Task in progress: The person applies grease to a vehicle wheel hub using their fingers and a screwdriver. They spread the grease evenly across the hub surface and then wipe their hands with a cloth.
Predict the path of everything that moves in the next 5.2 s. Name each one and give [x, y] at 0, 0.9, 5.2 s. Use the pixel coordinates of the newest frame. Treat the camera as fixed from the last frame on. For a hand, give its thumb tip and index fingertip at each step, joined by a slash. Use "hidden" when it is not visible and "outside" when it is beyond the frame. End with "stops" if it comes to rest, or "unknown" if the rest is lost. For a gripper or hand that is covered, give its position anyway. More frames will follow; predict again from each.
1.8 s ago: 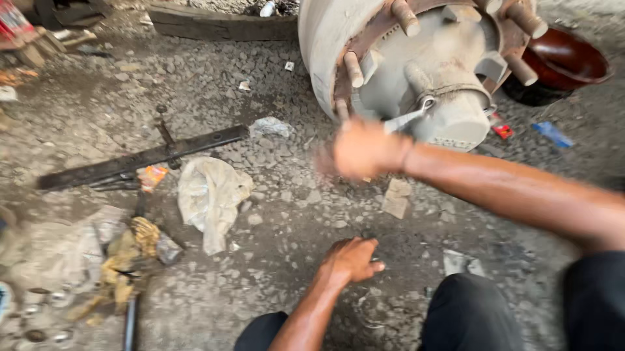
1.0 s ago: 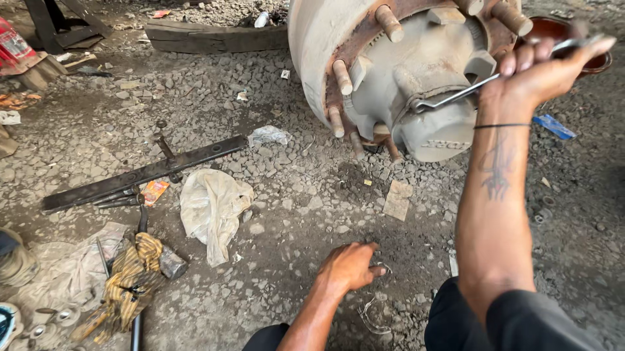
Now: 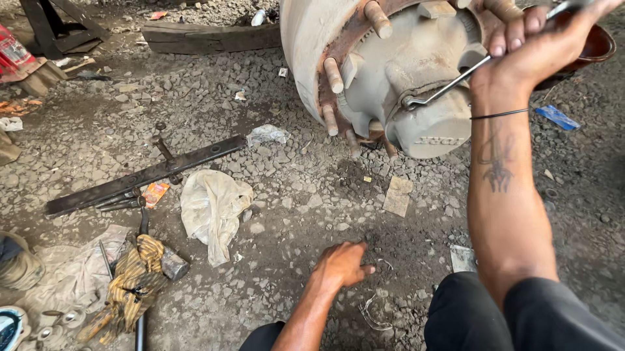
silver ring wrench: [483, 61] [393, 250] hidden
left hand: [371, 271]/[358, 250] [349, 252]/[345, 244] [369, 112]/[378, 101]
right hand: [605, 11]/[542, 31] [361, 223]/[355, 226] [361, 123]/[363, 116]

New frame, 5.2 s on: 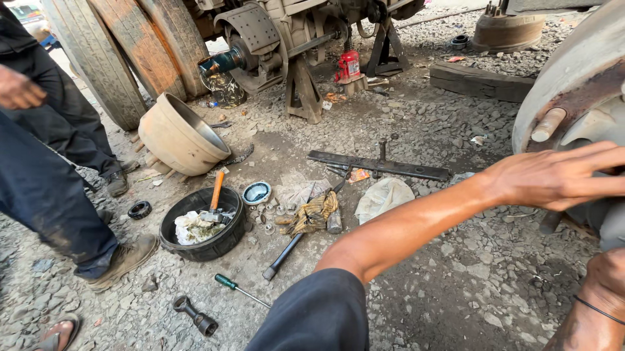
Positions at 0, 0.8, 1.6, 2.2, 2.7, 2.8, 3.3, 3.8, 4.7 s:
left hand: [604, 194]/outside [621, 205]/outside [593, 190]/[589, 175] [593, 190]/[590, 175] [596, 190]/[597, 167] [596, 189]/[586, 174] [594, 192]/[590, 169] [592, 193]/[583, 172] [597, 189]/[570, 180]

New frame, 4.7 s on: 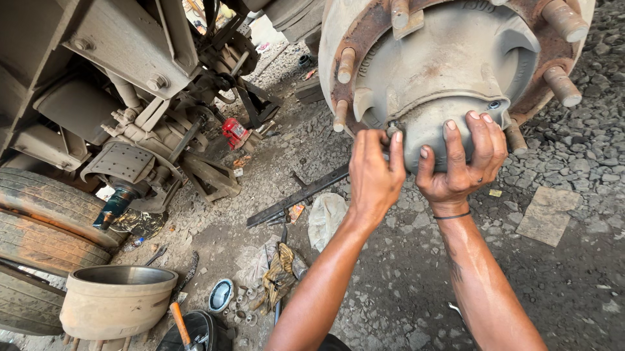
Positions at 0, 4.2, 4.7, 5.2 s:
silver ring wrench: hidden [415, 337] [443, 331] [430, 329]
small hub cap bolt: [393, 131] [361, 216] [377, 205] [377, 205]
left hand: [398, 136]/[385, 139] [374, 220]/[364, 208] [391, 209]/[381, 201] unknown
right hand: [424, 146]/[447, 122] [551, 133]/outside [485, 350]/[492, 336] [480, 332]/[490, 336]

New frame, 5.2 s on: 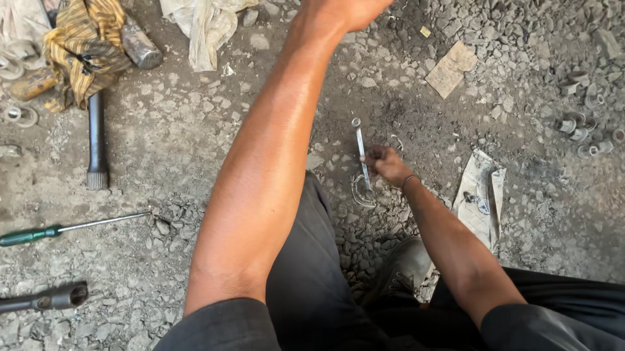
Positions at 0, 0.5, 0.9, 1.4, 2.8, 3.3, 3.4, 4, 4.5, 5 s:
silver ring wrench: [362, 156] [370, 140] [413, 90] [521, 10] outside outside [504, 8] outside outside [500, 15]
small hub cap bolt: outside outside outside hidden [400, 10] hidden hidden hidden hidden hidden
right hand: [358, 157]/[363, 160] [365, 143]/[365, 141] [411, 82]/[406, 82] [568, 4]/[515, 13] outside/[484, 17] outside/[461, 16] outside/[460, 13] [523, 8]/[495, 31] outside outside

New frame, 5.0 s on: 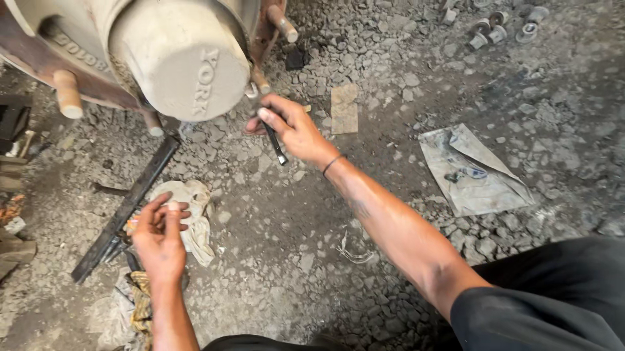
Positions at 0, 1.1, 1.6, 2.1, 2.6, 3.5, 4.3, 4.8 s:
silver ring wrench: [269, 127] [293, 84] [280, 104] [330, 185] [345, 222] stops
small hub cap bolt: [251, 91] [262, 78] [258, 74] hidden hidden hidden hidden [301, 64]
left hand: [175, 205]/[171, 195] [211, 195]/[206, 182] [218, 191]/[213, 178] [227, 190]/[221, 175] [235, 190]/[224, 178] [250, 174]/[240, 161] [252, 175]/[244, 161] [249, 179]/[240, 165]
right hand: [264, 109]/[258, 115] [285, 87]/[283, 85] [268, 88]/[261, 87] [308, 170]/[309, 172] [275, 72]/[274, 57] [308, 49]/[303, 52] [299, 55]/[294, 42] [290, 60]/[286, 46]

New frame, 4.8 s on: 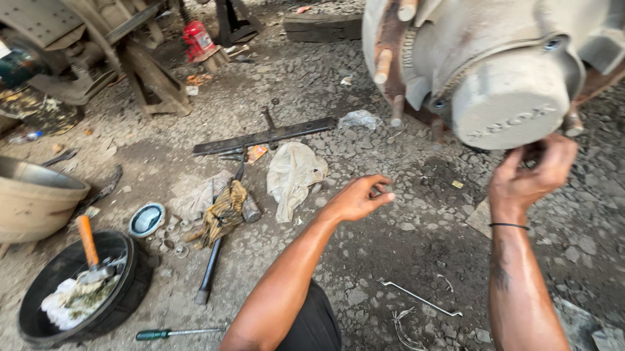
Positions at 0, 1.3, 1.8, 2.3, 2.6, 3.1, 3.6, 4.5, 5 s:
small hub cap bolt: [532, 156] [512, 145] [510, 146] [507, 144] [506, 145] [505, 144] [509, 142] stops
left hand: [394, 197]/[390, 181] [382, 201]/[378, 186] [382, 202]/[378, 187] [381, 203]/[377, 187] [381, 203]/[377, 187] [381, 206]/[377, 188] [382, 207]/[378, 189] [384, 212]/[381, 192] [385, 213]/[381, 192]
right hand: [524, 146]/[535, 135] [503, 147]/[520, 135] [499, 147]/[518, 137] [497, 147]/[515, 134] [496, 148]/[518, 134] [495, 145]/[514, 133] [496, 146]/[519, 133] [499, 147]/[523, 132] [498, 146]/[525, 131]

